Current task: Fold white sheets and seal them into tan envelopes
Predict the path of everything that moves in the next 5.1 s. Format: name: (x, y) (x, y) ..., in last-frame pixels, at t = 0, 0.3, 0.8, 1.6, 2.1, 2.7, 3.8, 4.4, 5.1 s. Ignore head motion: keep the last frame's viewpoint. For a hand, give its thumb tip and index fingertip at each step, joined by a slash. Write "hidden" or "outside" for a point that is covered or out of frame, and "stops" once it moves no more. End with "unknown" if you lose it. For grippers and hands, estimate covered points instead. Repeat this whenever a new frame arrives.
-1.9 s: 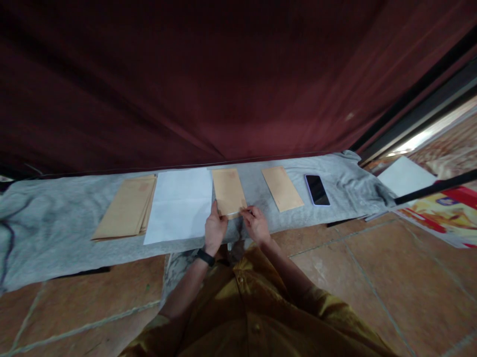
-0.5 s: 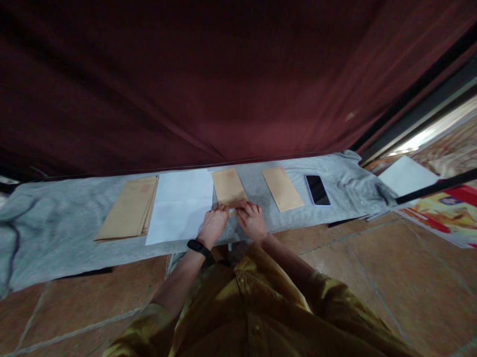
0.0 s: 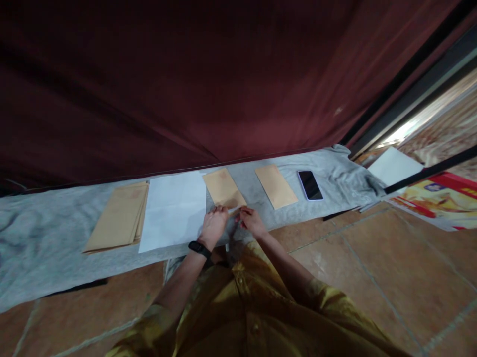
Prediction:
left hand: (225, 215)/(227, 215) (225, 214)/(227, 214) (226, 214)/(227, 214) (227, 215)/(228, 216) (229, 217)/(228, 214) (228, 217)/(227, 212) (230, 221)/(230, 214) (226, 215)/(228, 212) (237, 224)/(237, 213)
right hand: (241, 212)/(237, 215) (239, 211)/(236, 213) (235, 209)/(233, 211) (237, 213)/(234, 216) (249, 209)/(246, 204) (245, 210)/(243, 208) (246, 214)/(241, 207) (245, 206)/(243, 206) (240, 213)/(236, 207)

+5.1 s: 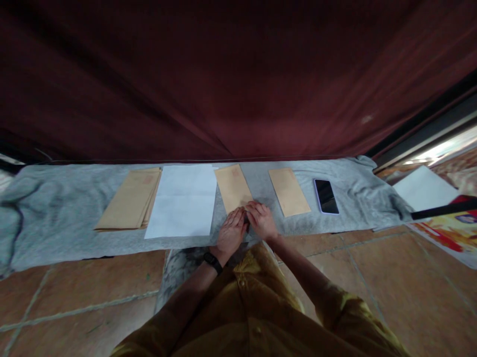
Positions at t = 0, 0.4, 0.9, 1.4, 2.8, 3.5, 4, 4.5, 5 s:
tan envelope: (234, 188) (234, 188) (234, 188) (233, 189) (234, 187) (246, 190) (241, 192) stops
left hand: (243, 225)/(245, 213) (241, 226)/(240, 213) (238, 228)/(234, 215) (236, 228)/(235, 215) (242, 209)/(241, 213) (242, 214)/(238, 218) (239, 212)/(237, 217) (231, 217)/(229, 214) (247, 232)/(244, 214)
right hand: (248, 214)/(244, 207) (246, 222)/(244, 209) (252, 220)/(252, 206) (242, 224)/(242, 209) (247, 217)/(250, 201) (247, 210)/(237, 213) (247, 222)/(242, 222) (240, 231)/(239, 217) (244, 232)/(242, 216)

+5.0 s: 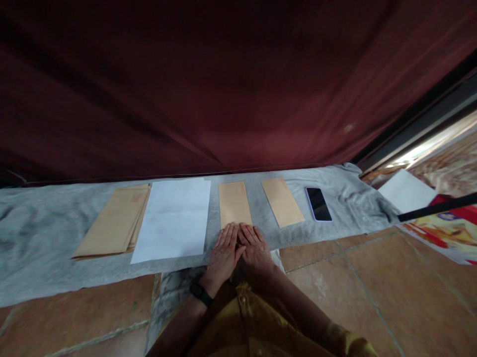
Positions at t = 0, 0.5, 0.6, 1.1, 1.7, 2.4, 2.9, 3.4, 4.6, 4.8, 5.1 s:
tan envelope: (235, 205) (235, 207) (235, 207) (235, 205) (235, 205) (234, 205) (235, 204) (235, 205) (269, 189) (283, 195) (283, 200)
left hand: (243, 247)/(239, 228) (242, 251)/(235, 229) (240, 250)/(233, 229) (236, 226)/(237, 211) (240, 235)/(239, 218) (237, 227)/(238, 214) (239, 231)/(235, 215) (238, 232)/(230, 216) (234, 233)/(229, 215) (235, 234)/(232, 218) (236, 235)/(232, 220)
right hand: (240, 247)/(237, 230) (248, 246)/(247, 228) (249, 245)/(248, 228) (241, 226)/(237, 213) (243, 232)/(244, 215) (243, 226)/(241, 214) (249, 225)/(246, 213) (254, 225)/(251, 213) (288, 209)/(285, 203) (300, 209)/(296, 205) (300, 214)/(297, 208)

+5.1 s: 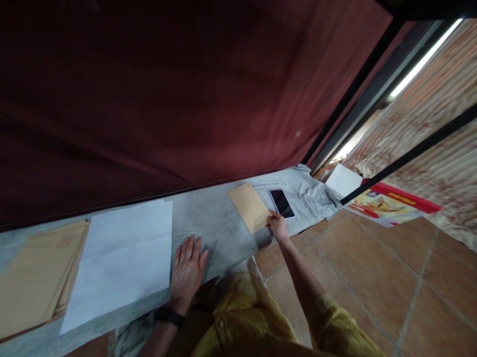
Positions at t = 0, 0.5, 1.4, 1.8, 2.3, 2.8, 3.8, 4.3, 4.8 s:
tan envelope: (250, 207) (248, 209) (233, 214) stops
white paper sheet: (124, 258) (124, 258) (124, 258) (124, 258) (128, 257) (196, 246) (189, 231) (188, 228) (205, 249)
left hand: (206, 255)/(201, 240) (206, 254)/(202, 240) (159, 277)/(140, 265) (146, 290)/(121, 282) (138, 295)/(118, 281) (169, 262)/(163, 254) (166, 247)/(162, 248) (150, 245)/(153, 244) (172, 269)/(184, 261)
right hand: (268, 217)/(265, 212) (270, 218)/(268, 213) (244, 223)/(243, 220) (171, 244)/(172, 247) (180, 235)/(184, 239) (219, 234)/(222, 233) (220, 223)/(219, 220) (226, 214)/(227, 214) (232, 239)/(226, 239)

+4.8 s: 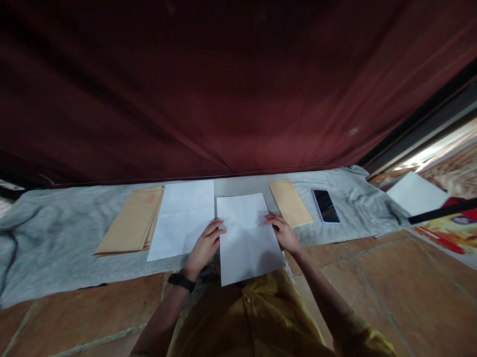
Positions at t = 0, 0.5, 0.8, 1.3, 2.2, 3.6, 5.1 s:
white paper sheet: (247, 229) (245, 228) (244, 217) (243, 212) (244, 211) (245, 211) (250, 212)
left hand: (217, 238)/(227, 234) (217, 239)/(225, 235) (222, 229)/(220, 233) (222, 225)/(218, 224) (243, 220)/(244, 204) (225, 218)/(222, 209) (250, 230)/(254, 221)
right hand: (270, 227)/(264, 225) (269, 230)/(263, 226) (267, 222)/(266, 222) (267, 222)/(270, 210) (239, 211)/(238, 202) (237, 237)/(238, 221) (260, 239)/(254, 230)

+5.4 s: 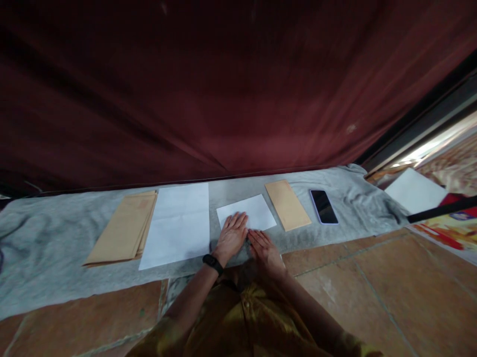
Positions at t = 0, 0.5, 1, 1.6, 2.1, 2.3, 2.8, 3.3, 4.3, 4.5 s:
white paper sheet: (247, 214) (247, 215) (246, 215) (246, 216) (243, 217) (244, 217) (243, 217) (246, 217) (248, 208) (252, 204)
left hand: (246, 230)/(249, 219) (246, 217)/(244, 205) (246, 237)/(250, 226) (245, 254)/(243, 237) (236, 248)/(229, 230) (240, 236)/(235, 219) (235, 224)/(225, 210) (240, 212)/(239, 201) (239, 199)/(232, 202) (237, 201)/(230, 202)
right hand: (252, 248)/(246, 235) (252, 248)/(246, 236) (256, 246)/(248, 237) (239, 231)/(235, 220) (248, 218)/(248, 206) (251, 217)/(251, 205) (251, 217)/(254, 204) (262, 239)/(260, 225) (268, 228)/(264, 222) (263, 221)/(259, 220)

